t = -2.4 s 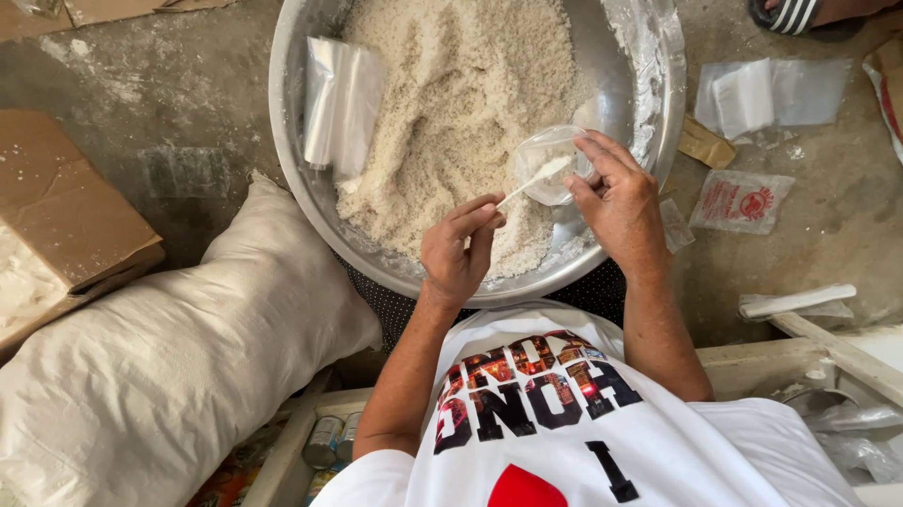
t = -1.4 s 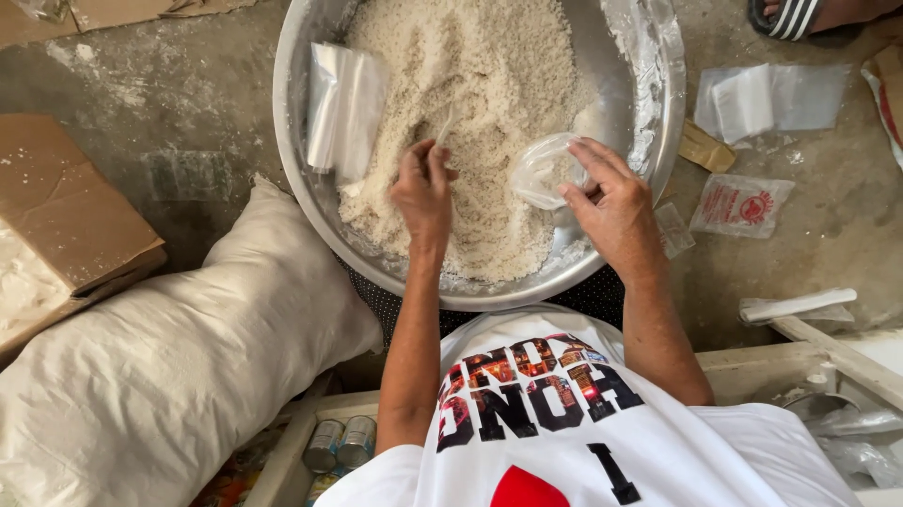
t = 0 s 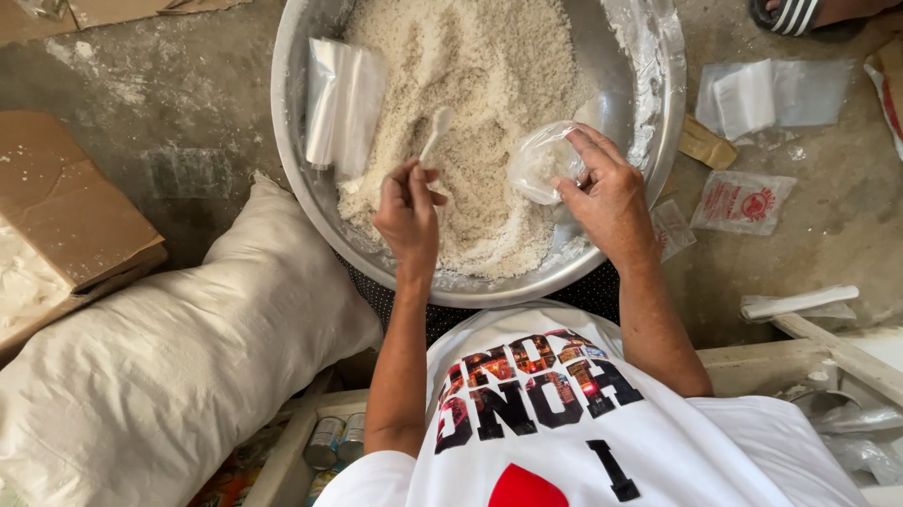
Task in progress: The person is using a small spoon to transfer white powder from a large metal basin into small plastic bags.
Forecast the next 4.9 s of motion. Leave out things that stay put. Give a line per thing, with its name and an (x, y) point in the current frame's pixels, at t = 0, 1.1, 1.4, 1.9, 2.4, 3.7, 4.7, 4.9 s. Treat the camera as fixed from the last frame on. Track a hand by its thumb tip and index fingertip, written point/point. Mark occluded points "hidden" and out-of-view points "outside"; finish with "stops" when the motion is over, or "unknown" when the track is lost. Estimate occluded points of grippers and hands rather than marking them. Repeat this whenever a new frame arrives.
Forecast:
small white plastic spoon: (432, 141) (509, 168) (506, 170) (589, 154) (585, 127) hidden (548, 180) (547, 184)
small clear plastic bag of powder: (547, 163) (544, 161) (562, 172) (581, 177) (564, 183) (566, 171) stops
left hand: (417, 173)/(418, 165) (491, 198)/(491, 187) (479, 204)/(482, 191) (571, 173)/(574, 168) (562, 168)/(571, 157) (464, 197)/(467, 197) (516, 199)/(519, 197) (508, 203)/(514, 201)
right hand: (561, 184)/(567, 134) (558, 182)/(567, 132) (582, 200)/(592, 146) (591, 204)/(605, 151) (570, 173)/(601, 137) (567, 217)/(571, 188) (578, 210)/(571, 203) (584, 215)/(583, 200)

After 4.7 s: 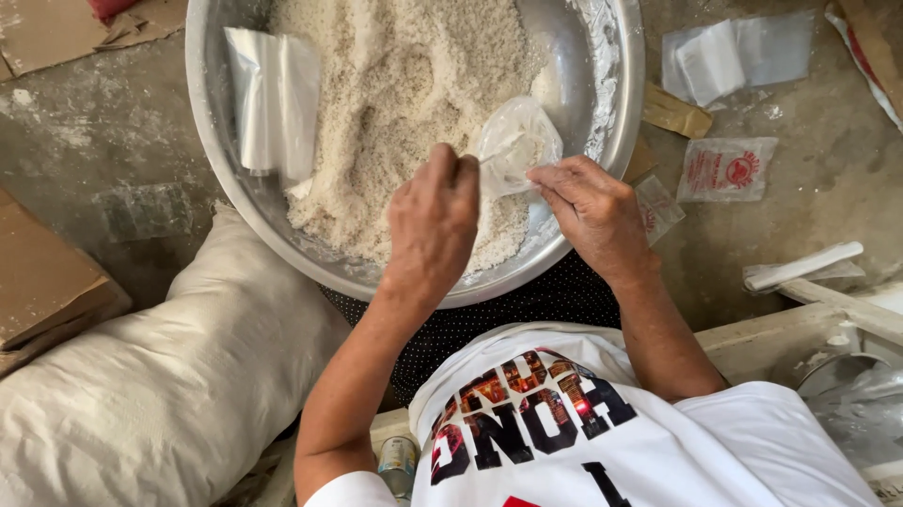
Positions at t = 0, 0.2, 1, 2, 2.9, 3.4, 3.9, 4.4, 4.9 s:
small white plastic spoon: (497, 154) (494, 155) hidden (492, 155) (329, 249) (360, 229) (389, 243) (462, 172) (410, 171)
left hand: (465, 179)/(469, 176) (454, 182)/(461, 179) (415, 220)/(421, 219) (462, 183)/(468, 176) (308, 278)/(306, 277) (330, 247)/(334, 244) (366, 240)/(367, 244) (422, 173)/(427, 178) (365, 187)/(376, 186)

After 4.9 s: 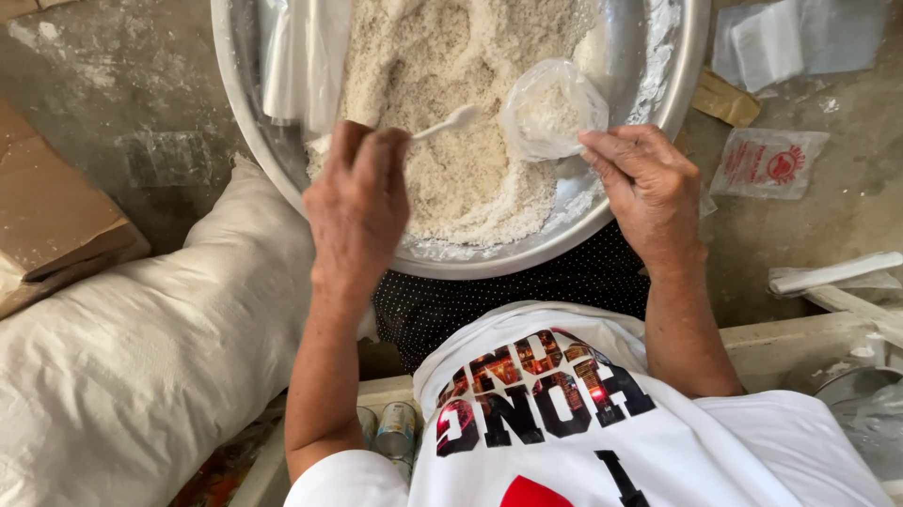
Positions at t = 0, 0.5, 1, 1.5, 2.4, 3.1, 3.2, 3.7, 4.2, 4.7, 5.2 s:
small white plastic spoon: (439, 127) (419, 193) (470, 133) (513, 114) (443, 163) (509, 82) (488, 87) (414, 107) (465, 161) (462, 154) (459, 147)
left hand: (391, 140)/(402, 140) (404, 190)/(401, 194) (427, 138)/(430, 142) (475, 117)/(465, 117) (431, 140)/(435, 152) (482, 51)/(485, 49) (543, 88)/(541, 77) (378, 83)/(385, 92) (447, 131)/(447, 141) (534, 83)/(538, 86) (411, 96)/(411, 100)
right hand: (588, 147)/(579, 137) (583, 151)/(573, 141) (582, 151)/(574, 143) (582, 148)/(574, 140) (581, 154)/(586, 132) (564, 129)/(567, 95) (564, 131)/(572, 79) (547, 147)/(555, 144) (567, 150)/(570, 142) (567, 147)/(564, 142) (568, 174)/(573, 142)

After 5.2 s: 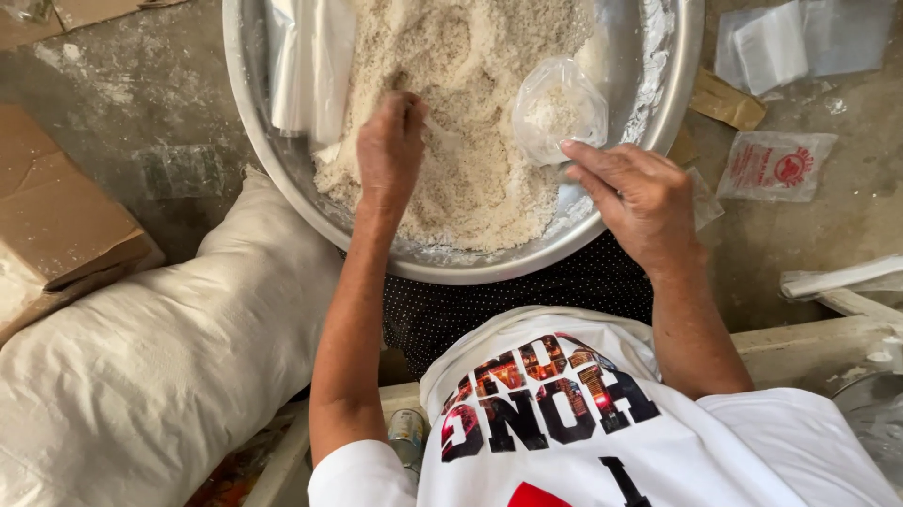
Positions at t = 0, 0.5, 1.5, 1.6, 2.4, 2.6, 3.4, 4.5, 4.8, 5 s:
small white plastic spoon: (460, 154) (457, 147) (448, 129) (478, 147) (515, 90) (502, 111) (468, 166) (446, 121) (477, 155) (468, 150)
left hand: (413, 106)/(414, 110) (428, 118)/(433, 125) (427, 109)/(425, 108) (461, 127)/(464, 129) (484, 65)/(487, 64) (539, 103)/(528, 86) (454, 138)/(454, 144) (422, 97)/(424, 100) (464, 131)/(466, 138) (438, 125)/(441, 129)
right hand: (566, 178)/(570, 147) (573, 157)/(568, 153) (584, 152)/(579, 145) (578, 156)/(574, 149) (574, 160)/(576, 146) (576, 159)/(579, 144) (577, 159)/(571, 154) (570, 164)/(571, 145) (577, 160)/(572, 155) (573, 157)/(570, 153)

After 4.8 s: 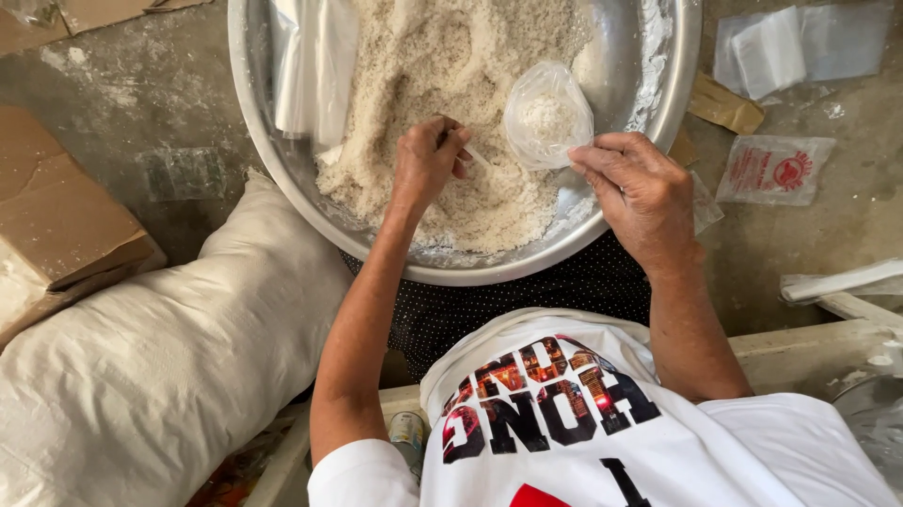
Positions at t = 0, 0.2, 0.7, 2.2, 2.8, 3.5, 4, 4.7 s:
small white plastic spoon: (478, 158) (470, 153) hidden hidden (469, 150) (482, 108) (445, 100) (455, 170)
left hand: (466, 134)/(468, 141) (441, 127)/(444, 132) (542, 115)/(544, 101) (551, 119)/(543, 97) (453, 136)/(457, 138) (441, 77)/(448, 83) (403, 87)/(404, 82) (439, 147)/(442, 152)

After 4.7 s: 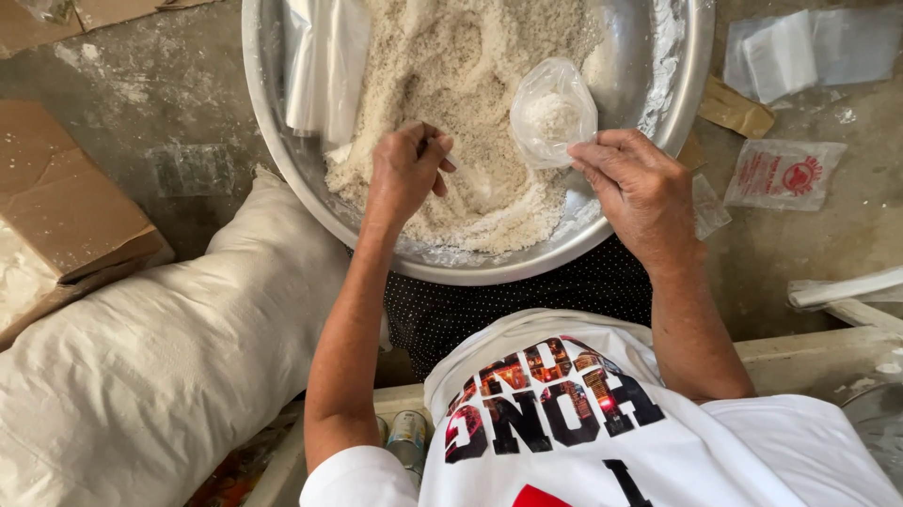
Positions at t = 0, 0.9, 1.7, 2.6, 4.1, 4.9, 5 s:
small white plastic spoon: (463, 169) (445, 124) (488, 128) hidden (481, 110) (481, 106) (516, 97)
small clear plastic bag of powder: (553, 113) (553, 115) (551, 115) (576, 123) stops
left hand: (447, 146)/(450, 151) (409, 105)/(417, 109) (451, 96)/(456, 102) (587, 116)/(550, 137) (462, 85)/(466, 77) (441, 66)/(451, 63) (477, 61)/(481, 48)
right hand: (575, 161)/(572, 154) (576, 166)/(577, 145) (571, 167)/(575, 147) (588, 140)/(580, 98) (580, 176)/(581, 140) (590, 168)/(581, 150) (582, 172)/(574, 154)

